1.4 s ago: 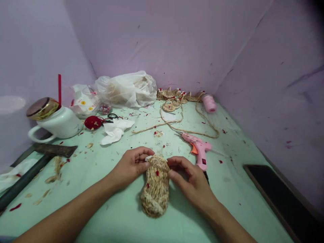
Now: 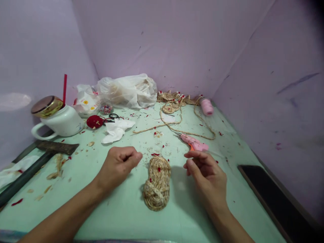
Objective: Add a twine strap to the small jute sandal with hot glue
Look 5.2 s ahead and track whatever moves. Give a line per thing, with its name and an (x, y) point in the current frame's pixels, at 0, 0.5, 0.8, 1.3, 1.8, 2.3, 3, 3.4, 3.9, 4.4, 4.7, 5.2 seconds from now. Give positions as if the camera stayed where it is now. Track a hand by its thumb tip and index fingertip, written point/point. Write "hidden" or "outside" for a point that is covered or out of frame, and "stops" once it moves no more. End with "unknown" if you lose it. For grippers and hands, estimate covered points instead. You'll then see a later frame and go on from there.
small jute sandal: (157, 183) (157, 183) (157, 183) (157, 183) (165, 175) (173, 170) (158, 176) (158, 176) (155, 192) stops
right hand: (188, 161)/(187, 156) (174, 200)/(168, 186) unknown

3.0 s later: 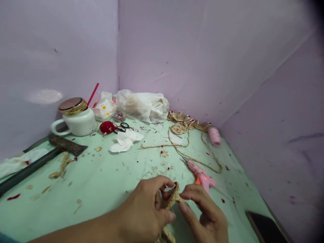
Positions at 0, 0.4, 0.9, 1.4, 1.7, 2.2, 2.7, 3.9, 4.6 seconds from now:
small jute sandal: (170, 206) (169, 206) (165, 224) (164, 226) (162, 221) (164, 224) (170, 231) stops
left hand: (173, 216)/(173, 192) (177, 228)/(177, 199) (173, 203)/(178, 212) (166, 202)/(167, 206) (165, 197)/(162, 197) (168, 203)/(168, 198) (173, 219)/(167, 206) (182, 221)/(177, 224) (177, 205)/(168, 215)
right hand: (181, 201)/(182, 198) (181, 206)/(185, 211) (178, 198)/(175, 185) (170, 196)/(169, 196) (169, 198)/(167, 193) (172, 206)/(171, 201) (173, 215)/(170, 203) (178, 230)/(187, 221) (176, 220)/(181, 221)

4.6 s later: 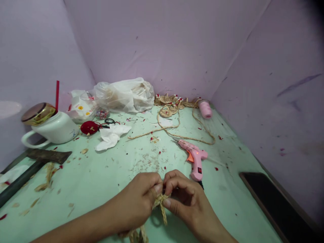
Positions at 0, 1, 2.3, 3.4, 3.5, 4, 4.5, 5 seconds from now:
small jute sandal: (149, 217) (146, 219) (154, 211) (148, 182) (154, 163) (152, 162) (154, 163) (154, 165)
left hand: (165, 186)/(157, 198) (165, 192)/(159, 196) (149, 203)/(154, 207) (144, 155)/(145, 151) (133, 142)/(128, 135) (147, 165)/(144, 170) (149, 164)/(148, 170) (150, 168)/(148, 176)
right hand: (161, 201)/(168, 201) (158, 201)/(165, 200) (156, 207)/(163, 208) (156, 178)/(159, 172) (163, 169)/(166, 165) (164, 170)/(165, 165) (163, 180)/(165, 171) (163, 178)/(166, 176)

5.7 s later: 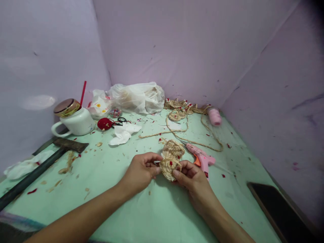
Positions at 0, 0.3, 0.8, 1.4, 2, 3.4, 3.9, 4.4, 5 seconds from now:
small jute sandal: (171, 160) (172, 160) (177, 162) (175, 161) (176, 164) (178, 163) (171, 161) (166, 158) (170, 159)
left hand: (163, 170)/(163, 162) (165, 170)/(165, 161) (150, 151)/(149, 151) (166, 173)/(169, 175) (165, 174)/(169, 183) (166, 176)/(170, 176) (158, 163)/(156, 157) (160, 164)/(159, 165) (160, 170)/(162, 166)
right hand: (172, 171)/(178, 170) (174, 170)/(177, 168) (175, 168)/(182, 167) (173, 170)/(179, 168) (172, 172)/(178, 168) (173, 174)/(184, 170) (169, 174)/(171, 159) (174, 172)/(177, 160) (176, 173)/(176, 168)

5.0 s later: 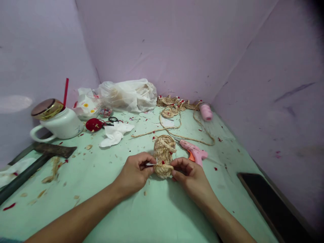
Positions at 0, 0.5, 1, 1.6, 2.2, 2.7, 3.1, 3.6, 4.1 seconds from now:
left hand: (154, 169)/(156, 166) (156, 166)/(154, 162) (160, 171)/(157, 168) (157, 170)/(156, 168) (151, 166)/(155, 164) (145, 157)/(147, 161) (147, 151)/(146, 155) (157, 167)/(172, 169) (150, 161)/(163, 159)
right hand: (170, 172)/(171, 166) (170, 169)/(171, 160) (173, 167)/(171, 164) (173, 167)/(172, 157) (172, 167)/(171, 159) (169, 172)/(176, 163) (166, 169)/(166, 157) (170, 172)/(165, 167) (198, 162)/(198, 162)

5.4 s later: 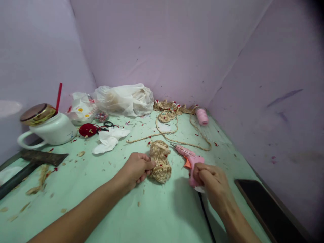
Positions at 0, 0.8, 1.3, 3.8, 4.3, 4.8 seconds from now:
small jute sandal: (160, 162) (141, 150) (139, 148) (139, 149) (140, 148) (142, 149)
pink hot glue gun: (193, 161) (194, 156) (198, 173) hidden hidden (174, 190)
left hand: (156, 164)/(149, 168) (141, 155)/(133, 162) (139, 154)/(131, 159) (141, 157)/(133, 162) (141, 161)/(136, 163) (143, 165)/(139, 163)
right hand: (198, 173)/(202, 184) (190, 169)/(188, 165) (192, 186)/(184, 185) unknown

